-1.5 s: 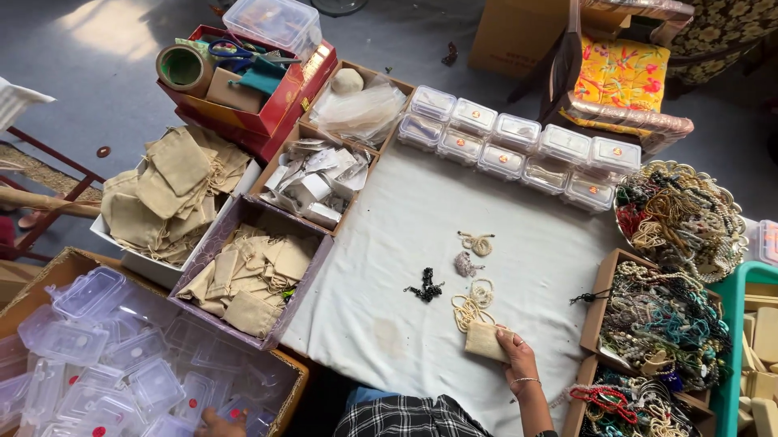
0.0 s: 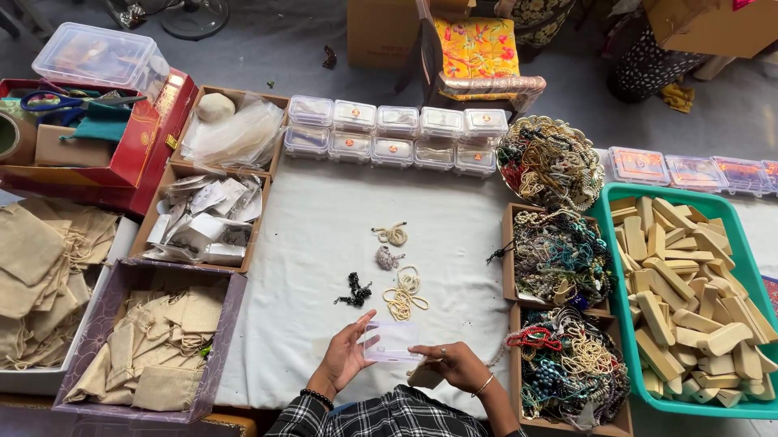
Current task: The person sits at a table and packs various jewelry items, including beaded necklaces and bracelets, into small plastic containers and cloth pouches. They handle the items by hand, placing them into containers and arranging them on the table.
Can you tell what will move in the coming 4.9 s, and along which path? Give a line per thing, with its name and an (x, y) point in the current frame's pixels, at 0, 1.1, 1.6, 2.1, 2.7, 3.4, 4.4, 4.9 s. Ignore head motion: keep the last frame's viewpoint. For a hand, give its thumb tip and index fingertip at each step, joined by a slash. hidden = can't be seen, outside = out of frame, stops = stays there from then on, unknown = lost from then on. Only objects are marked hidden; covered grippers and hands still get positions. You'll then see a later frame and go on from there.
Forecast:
beige cloth pouch: (425, 374) (397, 338) (398, 342) (395, 343) hidden hidden hidden hidden
small clear plastic box: (389, 342) (396, 362) (398, 360) (397, 358) (394, 339) (396, 344) (382, 107) (395, 111)
left hand: (368, 328)/(377, 313) (385, 349)/(385, 329) (385, 351)/(385, 336) (358, 357)/(376, 342) (382, 337)/(379, 316) (379, 333)/(376, 326) unknown
right hand: (435, 369)/(409, 348) (395, 331)/(393, 320) (412, 330)/(414, 317) (416, 341)/(421, 328) (412, 345)/(412, 319) (410, 338)/(408, 325) (376, 138)/(377, 144) (395, 160)/(395, 162)

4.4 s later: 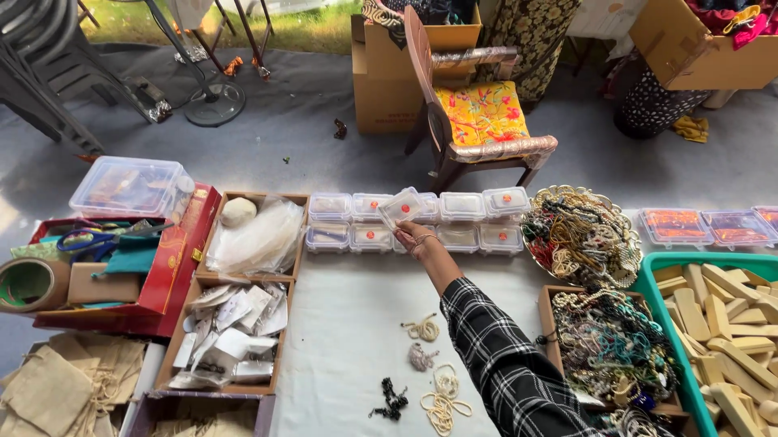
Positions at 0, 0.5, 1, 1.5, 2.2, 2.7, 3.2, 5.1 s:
black bead necklace: (391, 401) (391, 401) (391, 401) (408, 408) (413, 431) outside outside outside
right hand: (395, 223)/(397, 228) (418, 244)/(418, 244) (505, 433)/(495, 427) outside/(460, 414) (425, 426)/(419, 432) outside outside outside

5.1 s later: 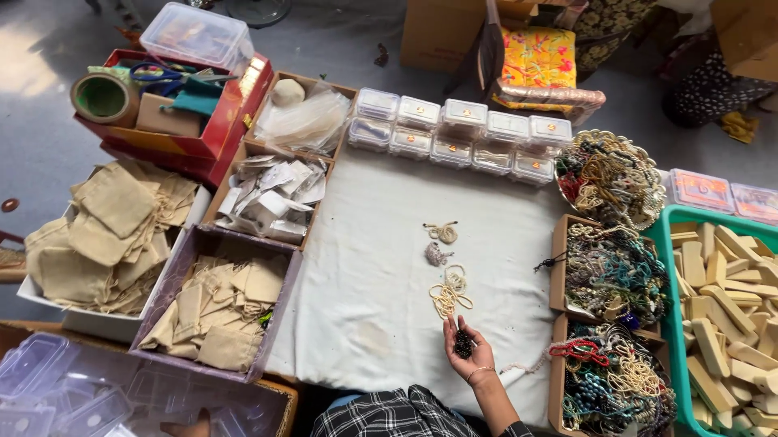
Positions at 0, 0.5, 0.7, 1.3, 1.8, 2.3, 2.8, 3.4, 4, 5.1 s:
black bead necklace: (463, 344) (459, 337) (453, 341) (455, 342) (457, 336) (448, 341) (436, 369) (426, 342) (416, 315) (418, 324)
small clear plastic box: hidden hidden hidden (392, 311) (410, 324) (414, 318) (401, 353) (401, 358) (403, 366) (403, 366)
beige cloth pouch: hidden hidden hidden hidden (261, 283) (261, 283) (277, 264) (378, 282) (388, 296) (422, 321)
right hand: (468, 326)/(463, 314) (462, 324)/(454, 315) (455, 328)/(446, 320) (463, 330)/(447, 322) (466, 325)/(449, 318) (440, 322)/(434, 322) (430, 379)/(426, 372) (415, 353)/(419, 358) (427, 302)/(407, 303) (447, 334)/(417, 302)

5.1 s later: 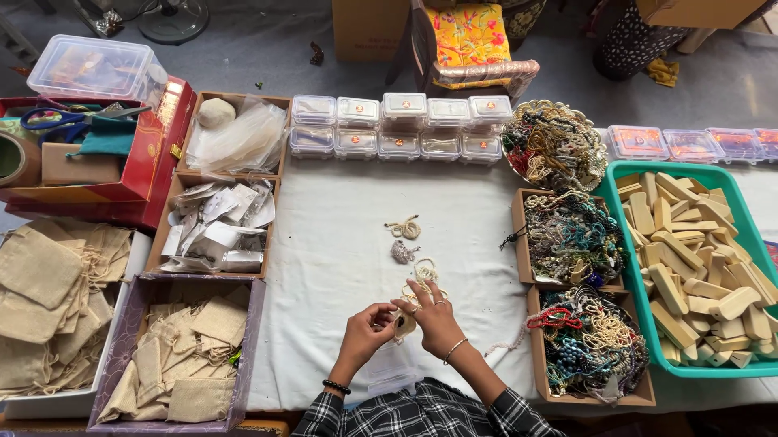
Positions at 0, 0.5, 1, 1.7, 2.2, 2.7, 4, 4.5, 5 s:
small clear plastic box: (391, 371) (391, 371) (391, 371) (391, 371) (389, 367) (392, 366) (380, 333) (366, 110) (361, 99)
beige cloth pouch: (404, 318) (416, 316) (410, 327) (399, 336) (388, 345) (387, 345) hidden hidden hidden
left hand: (392, 322)/(393, 306) (404, 320)/(407, 304) (397, 313)/(412, 313) (392, 343)/(393, 331) (376, 358)/(377, 355) (368, 371)/(380, 361) (368, 351)/(347, 316) unknown
right hand: (430, 326)/(395, 300) (424, 307)/(419, 303) (424, 321)/(416, 315) (408, 343)/(404, 329) (405, 354)/(396, 355) (413, 346)/(398, 346) (403, 329)/(397, 317) (359, 129)/(359, 135) (370, 188)/(366, 188)

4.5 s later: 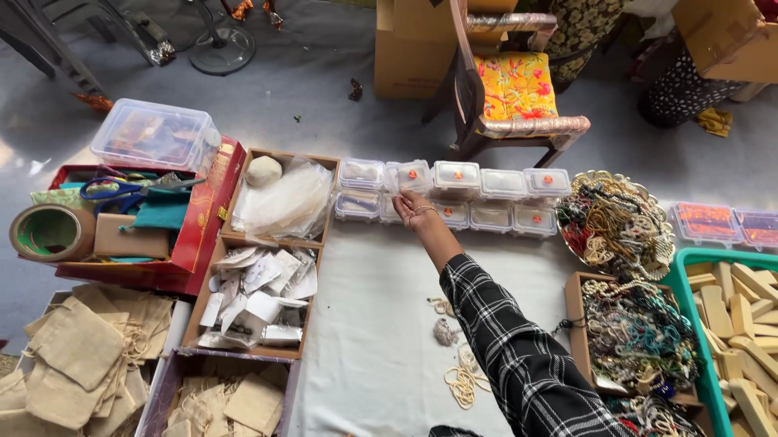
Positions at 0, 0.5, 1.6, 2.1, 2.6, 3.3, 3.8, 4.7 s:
cream bead necklace: (463, 385) (463, 385) (458, 391) outside (473, 419) (486, 419) (497, 425) outside
beige cloth pouch: (257, 404) (257, 404) (257, 404) (257, 404) (257, 404) (257, 404) (238, 394) (273, 368)
right hand: (398, 189)/(397, 194) (409, 263)/(404, 259) (461, 400)/(469, 394) outside/(477, 432) (483, 423)/(482, 419) (470, 381)/(465, 380) (490, 384)/(479, 381) (472, 419)/(458, 418)

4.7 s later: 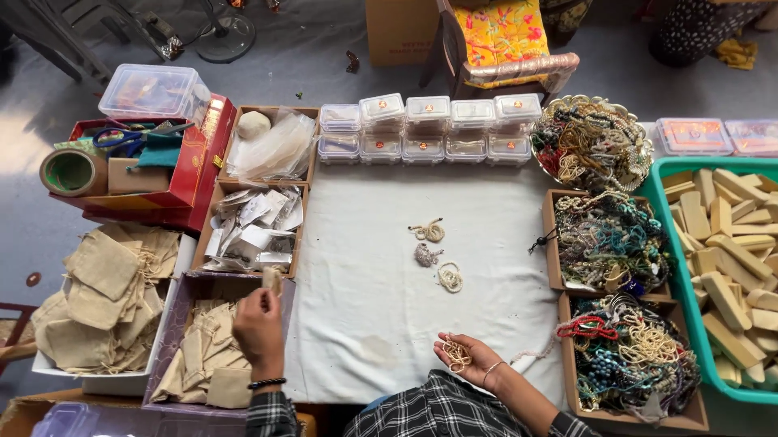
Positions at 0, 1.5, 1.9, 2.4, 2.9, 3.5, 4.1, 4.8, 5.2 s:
cream bead necklace: (456, 354) (437, 337) hidden hidden hidden hidden hidden hidden hidden
beige cloth pouch: (271, 283) (435, 338) (438, 336) (434, 341) (440, 338) (439, 338) (398, 399) (432, 383) (415, 380)
small clear plastic box: hidden hidden hidden hidden hidden outside (282, 366) (419, 322) (426, 319)
left hand: (270, 295)/(264, 296) (432, 327)/(433, 324) (421, 329)/(429, 315) (426, 337)/(434, 329) (354, 375)/(350, 378) outside (277, 385)/(244, 358) (408, 319)/(405, 290) (431, 320)/(408, 292)
right hand: (451, 334)/(440, 337) (442, 355)/(437, 332) (448, 335)/(445, 328) (458, 343)/(441, 333) (448, 339)/(447, 328) (446, 338)/(447, 335) (420, 393)/(406, 388) (447, 384)/(439, 375) (424, 379)/(417, 370)

